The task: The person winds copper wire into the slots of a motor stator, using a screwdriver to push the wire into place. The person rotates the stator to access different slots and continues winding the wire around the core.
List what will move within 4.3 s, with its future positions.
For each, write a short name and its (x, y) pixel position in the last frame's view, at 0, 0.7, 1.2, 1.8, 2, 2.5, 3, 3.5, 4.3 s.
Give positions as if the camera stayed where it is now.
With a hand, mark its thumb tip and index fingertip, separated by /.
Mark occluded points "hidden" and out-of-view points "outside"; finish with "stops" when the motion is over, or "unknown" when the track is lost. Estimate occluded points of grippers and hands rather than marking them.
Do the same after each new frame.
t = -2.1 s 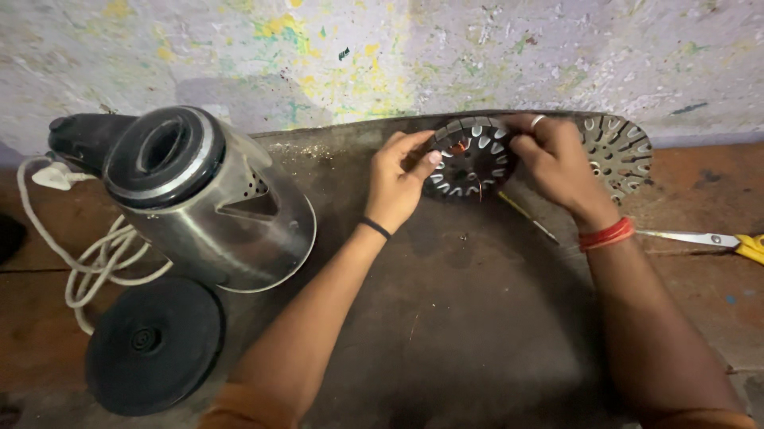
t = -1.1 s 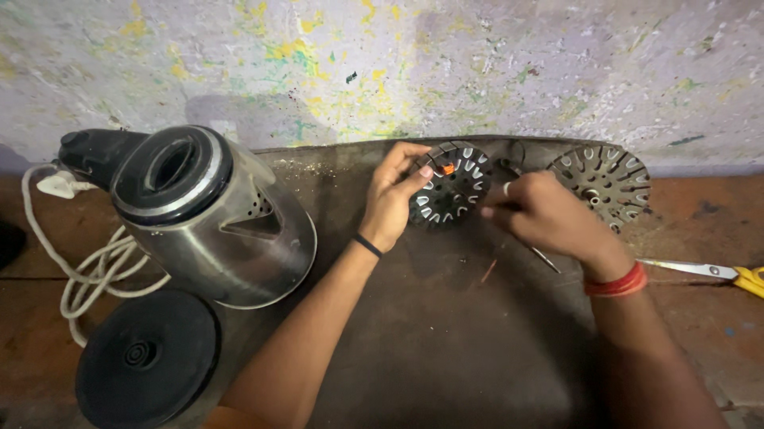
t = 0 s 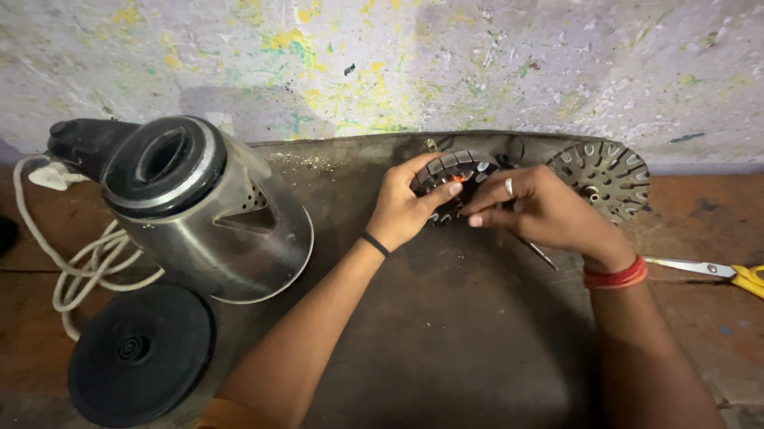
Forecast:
thin copper wire: (468, 214) (497, 181) (464, 178) (442, 228) (442, 235) (448, 235) (449, 218) (474, 195) (460, 187)
left hand: (458, 187)/(453, 161) (466, 198)/(458, 171) (470, 201)/(455, 157) (463, 198)/(461, 150) (466, 197)/(455, 157) (456, 199)/(455, 160) (471, 200)/(457, 164) (470, 196)/(458, 161) (465, 193)/(450, 165)
right hand: (479, 222)/(469, 214) (493, 161)/(506, 156) (475, 169)/(476, 158) (458, 196)/(460, 168) (467, 184)/(474, 160) (451, 204)/(461, 198) (457, 201)/(461, 204) (483, 202)/(489, 200) (474, 202)/(477, 197)

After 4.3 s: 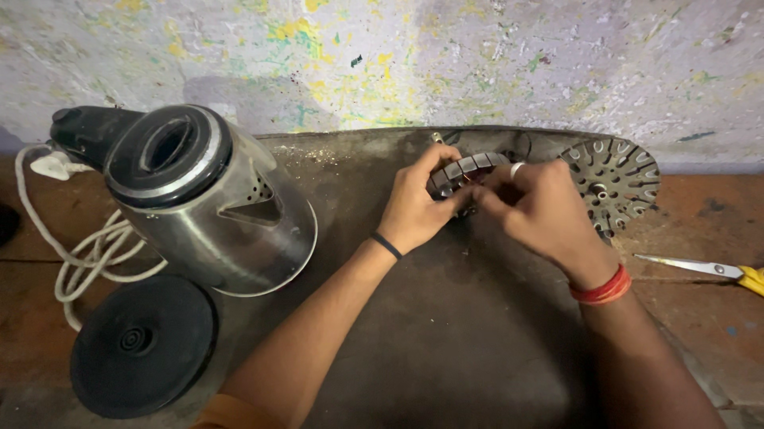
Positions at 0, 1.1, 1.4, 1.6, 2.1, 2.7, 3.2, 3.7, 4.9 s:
round slotted motor stator: (469, 180) (469, 181) (465, 180) (465, 180) (465, 179) (462, 180) (464, 176) (462, 178) (442, 178)
thin copper wire: (470, 182) (478, 259) (479, 265) (473, 244) (468, 252) (422, 331) (424, 299) (449, 297) (402, 280)
left hand: (475, 189)/(460, 159) (457, 191)/(460, 161) (457, 187)/(459, 157) (456, 186)/(461, 153) (456, 188)/(457, 160) (463, 186)/(454, 163) (461, 185)/(454, 160) (456, 169)/(457, 152) (434, 154)/(434, 156)
right hand: (485, 198)/(488, 193) (483, 210)/(494, 209) (481, 218)/(490, 221) (479, 210)/(488, 218) (475, 214)/(488, 219) (470, 229)/(468, 224) (449, 219)/(451, 231) (462, 250)/(460, 251) (419, 412)/(420, 402)

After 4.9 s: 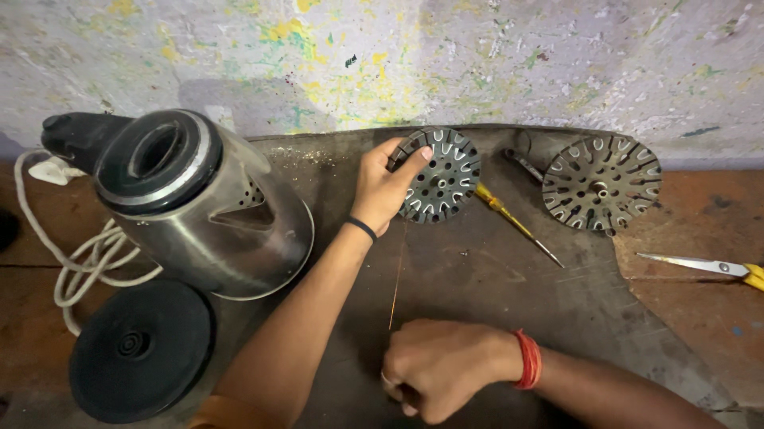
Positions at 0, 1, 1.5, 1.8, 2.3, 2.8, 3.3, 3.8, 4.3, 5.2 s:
round slotted motor stator: (437, 176) (436, 174) (434, 177) (443, 179) (454, 181) (456, 173) (448, 172) (447, 179) (455, 183) (465, 191)
thin copper wire: (398, 280) (402, 304) (390, 256) (399, 273) (416, 223) (395, 279) (467, 255) (478, 210) (510, 269) (496, 284)
left hand: (429, 152)/(429, 154) (422, 144)/(424, 142) (427, 152)/(423, 149) (444, 163)/(436, 157) (453, 171)/(444, 153) (445, 170)/(444, 158) (450, 175)/(440, 153) (448, 178)/(442, 153) (454, 181)/(446, 159) (467, 203)/(463, 174)
right hand: (416, 412)/(417, 403) (396, 249)/(398, 256) (400, 340)/(387, 341) (396, 406)/(385, 402) (398, 320)/(428, 321) (428, 207)/(438, 206) (452, 200)/(453, 210) (499, 165)/(500, 182) (496, 152)/(498, 151) (477, 171)/(479, 163)

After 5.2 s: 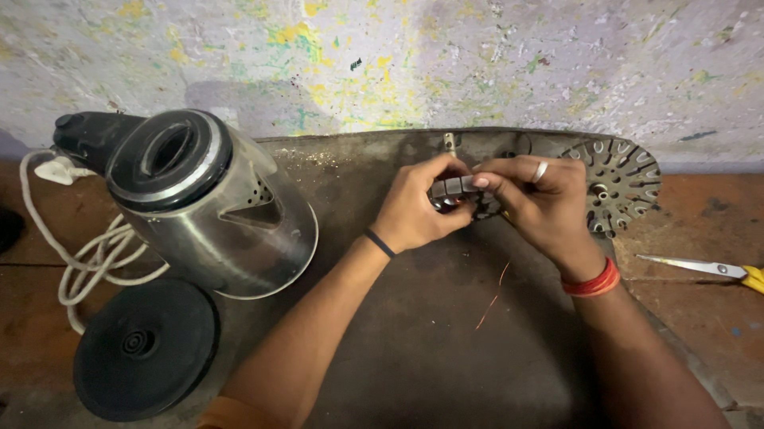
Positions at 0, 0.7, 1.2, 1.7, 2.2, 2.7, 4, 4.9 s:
round slotted motor stator: (468, 194) (475, 203) (466, 193) (456, 189) (459, 193) (463, 195) (448, 183) (460, 189)
thin copper wire: (499, 286) (506, 267) (516, 265) (512, 264) (494, 272) (492, 280) (483, 271) (499, 279)
left hand: (470, 205)/(467, 177) (475, 216)/(478, 178) (464, 202)/(465, 175) (455, 196)/(454, 166) (461, 205)/(467, 168) (469, 210)/(469, 170) (450, 181)/(440, 161) (460, 188)/(449, 165)
right hand: (480, 174)/(482, 166) (487, 168)/(487, 166) (506, 156)/(507, 165) (501, 154)/(500, 162) (500, 148)/(492, 152) (502, 151)/(494, 153) (467, 193)/(471, 195) (500, 168)/(495, 160)

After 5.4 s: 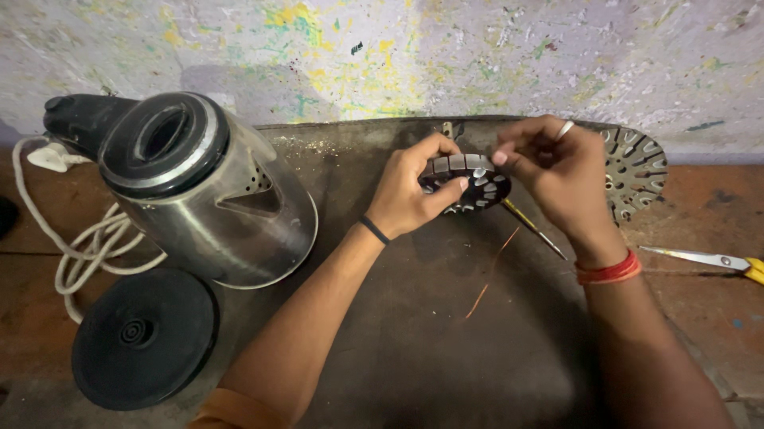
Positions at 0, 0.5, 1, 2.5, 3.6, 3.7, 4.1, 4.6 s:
round slotted motor stator: (467, 184) (469, 184) (473, 189) (464, 181) (465, 180) (465, 180) (460, 180) (448, 177)
thin copper wire: (497, 260) (502, 259) (498, 261) (521, 268) (495, 279) (500, 278) (505, 290) (495, 295)
left hand: (463, 184)/(457, 165) (461, 179)/(463, 161) (472, 190)/(469, 170) (464, 181)/(460, 166) (458, 174)/(466, 158) (457, 174)/(466, 158) (454, 173)/(460, 162) (436, 161)/(438, 151)
right hand: (498, 157)/(503, 141) (509, 155)/(529, 152) (508, 144)/(530, 142) (515, 149)/(522, 143) (507, 150)/(503, 159) (510, 151)/(507, 161) (495, 168)/(499, 181) (473, 188)/(474, 182)

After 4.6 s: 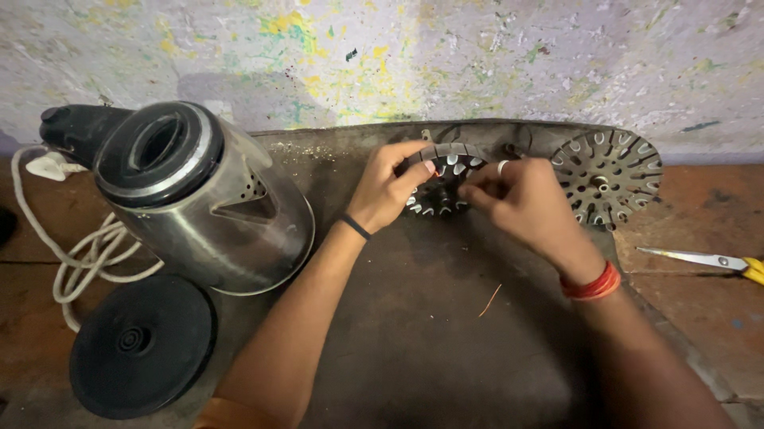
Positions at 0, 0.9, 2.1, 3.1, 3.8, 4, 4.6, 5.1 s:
round slotted motor stator: (444, 180) (422, 171) (437, 177) (429, 162) (426, 170) (427, 176) (432, 164) (433, 164)
thin copper wire: (492, 298) (389, 238) (376, 278) (377, 269) (360, 271) (377, 237) (388, 243) (415, 132)
left hand: (432, 165)/(435, 155) (401, 145)/(397, 123) (422, 153)/(432, 130) (397, 147)/(403, 108) (400, 149)/(411, 128) (406, 155)/(414, 148) (402, 158)/(428, 150) (404, 157)/(420, 111)
right hand: (470, 191)/(471, 185) (397, 335)/(393, 311) outside (467, 130)/(424, 107) (419, 154)/(418, 141) (425, 158)/(410, 155) (421, 96)/(419, 90) (417, 97)/(414, 92)

